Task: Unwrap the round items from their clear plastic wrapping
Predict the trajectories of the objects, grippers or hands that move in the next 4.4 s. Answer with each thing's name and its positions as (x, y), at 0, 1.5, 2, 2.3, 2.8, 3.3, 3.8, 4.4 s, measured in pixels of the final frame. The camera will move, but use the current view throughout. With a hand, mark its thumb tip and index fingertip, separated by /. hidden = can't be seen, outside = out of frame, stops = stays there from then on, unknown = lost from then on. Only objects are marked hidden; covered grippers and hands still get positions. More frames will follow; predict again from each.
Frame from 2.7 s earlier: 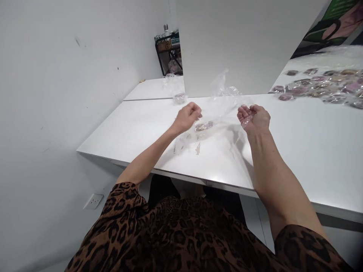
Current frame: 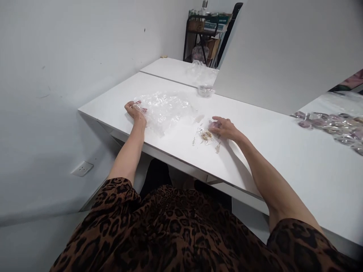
clear plastic wrap sheet: (163, 110) (164, 110) (179, 116) (201, 125) (193, 134) (170, 63) (179, 64) (179, 64)
pink and gold round items: (211, 131) (293, 134) hidden hidden hidden hidden hidden hidden
clear plastic wrap sheet: (205, 91) (205, 91) (205, 91) (205, 91) (205, 91) (205, 91) (205, 93) (226, 122)
pink and gold round items: (205, 91) (205, 91) (205, 91) (205, 91) (205, 91) (205, 91) (212, 105) (221, 125)
right hand: (209, 130)/(211, 122) (290, 126)/(303, 127) (259, 131)/(262, 129) (210, 134)/(219, 110) (204, 127)/(202, 121) (214, 129)/(213, 127) (215, 130)/(211, 129) (237, 118)/(236, 120)

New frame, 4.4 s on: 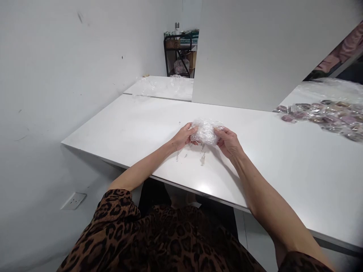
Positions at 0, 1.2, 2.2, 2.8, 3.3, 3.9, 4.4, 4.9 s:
clear plastic wrap sheet: (205, 133) (201, 141) (199, 140) (201, 148) (196, 126) (203, 100) (195, 95) (166, 106)
pink and gold round items: (204, 134) (199, 138) (208, 132) (204, 142) (201, 139) (208, 138) (205, 154) (201, 153)
left hand: (201, 126)/(199, 125) (193, 125)/(196, 121) (200, 127)/(197, 124) (194, 115)/(200, 118) (187, 84)/(200, 85) (174, 33)/(207, 23) outside (104, 51)/(126, 52)
right hand: (213, 128)/(216, 129) (211, 130)/(212, 127) (205, 133)/(212, 129) (214, 124)/(212, 127) (217, 130)/(219, 129) (226, 126)/(227, 125) (218, 128)/(217, 129) (194, 148)/(193, 141)

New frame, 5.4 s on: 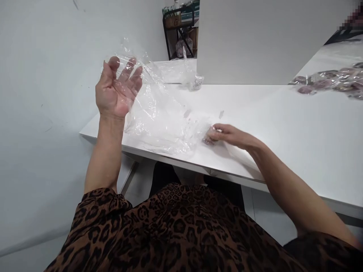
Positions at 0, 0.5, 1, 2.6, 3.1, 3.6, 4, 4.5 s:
clear plastic wrap sheet: (156, 110) (152, 120) (166, 129) (173, 143) (131, 67) (133, 92) stops
pink and gold round items: (209, 138) (226, 132) hidden hidden hidden hidden hidden hidden
clear plastic wrap sheet: (193, 82) (193, 82) (193, 82) (193, 82) (193, 82) (195, 83) (214, 100) (221, 106)
pink and gold round items: (195, 84) (195, 84) (195, 84) (195, 84) (195, 84) (204, 97) (212, 108) (219, 113)
left hand: (106, 61)/(119, 62) (112, 86)/(123, 92) (135, 104)/(141, 107) (182, 140)/(183, 132) (147, 64)/(142, 70) (195, 88)/(195, 79) (203, 110)/(208, 106) (206, 122)/(201, 119)
right hand: (207, 133)/(214, 136) (223, 137)/(228, 128) (273, 88)/(284, 86) (178, 132)/(178, 126) (198, 121)/(198, 123) (198, 125)/(198, 128) (215, 104)/(223, 101) (225, 102)/(230, 105)

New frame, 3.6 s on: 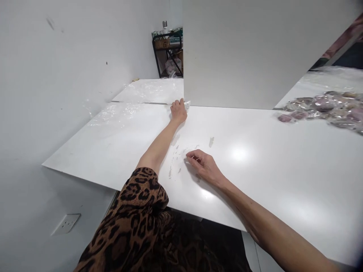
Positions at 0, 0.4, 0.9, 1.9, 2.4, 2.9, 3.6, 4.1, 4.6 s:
clear plastic wrap sheet: (184, 105) (204, 127) (212, 136) (205, 157) (201, 156) (195, 165) (182, 161) (185, 165) (195, 135)
pink and gold round items: (194, 121) (202, 133) (210, 140) (215, 149) (207, 146) (201, 163) (202, 164) (200, 157) (201, 165)
left hand: (184, 111)/(184, 101) (193, 136)/(198, 132) (197, 153)/(192, 148) (198, 142)/(197, 139) (190, 135)/(195, 131) (177, 127)/(185, 121) (155, 121)/(164, 108) (149, 101)/(162, 88) (138, 18)/(164, 3)
right hand: (188, 159)/(188, 161) (206, 136)/(213, 130) (216, 132)/(222, 135) (219, 129)/(220, 132) (216, 131)/(223, 135) (200, 147)/(203, 143) (203, 162)/(202, 160) (217, 158)/(216, 158) (236, 155)/(236, 152)

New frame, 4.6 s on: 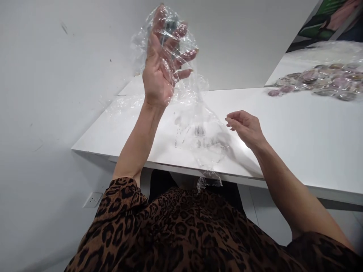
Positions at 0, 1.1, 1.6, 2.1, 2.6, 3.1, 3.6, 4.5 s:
clear plastic wrap sheet: (190, 102) (143, 127) (146, 132) (160, 137) (138, 145) (152, 146) (120, 79) (133, 77)
pink and gold round items: (200, 136) (204, 124) (212, 130) hidden hidden hidden hidden hidden
left hand: (150, 20)/(162, 8) (74, 84)/(83, 70) (92, 105)/(98, 97) (120, 120)/(117, 109) (115, 117)/(127, 102) (166, 134)/(160, 134) (112, 76)/(105, 78) (173, 93)/(176, 92)
right hand: (225, 120)/(226, 119) (201, 126)/(207, 127) (209, 132)/(218, 128) unknown

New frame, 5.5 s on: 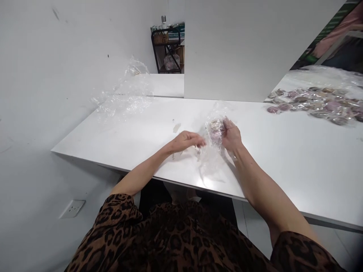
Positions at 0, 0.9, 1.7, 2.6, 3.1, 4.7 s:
clear plastic wrap sheet: (213, 140) (199, 145) (202, 146) (191, 144) (180, 145) (191, 47)
pink and gold round items: (216, 128) (200, 131) (205, 133) (200, 137) (199, 138) (198, 135)
right hand: (223, 112)/(221, 121) (198, 129)/(202, 126) (204, 126)/(208, 123) (209, 127)/(214, 121) (199, 131)/(203, 134) (231, 111)/(228, 105)

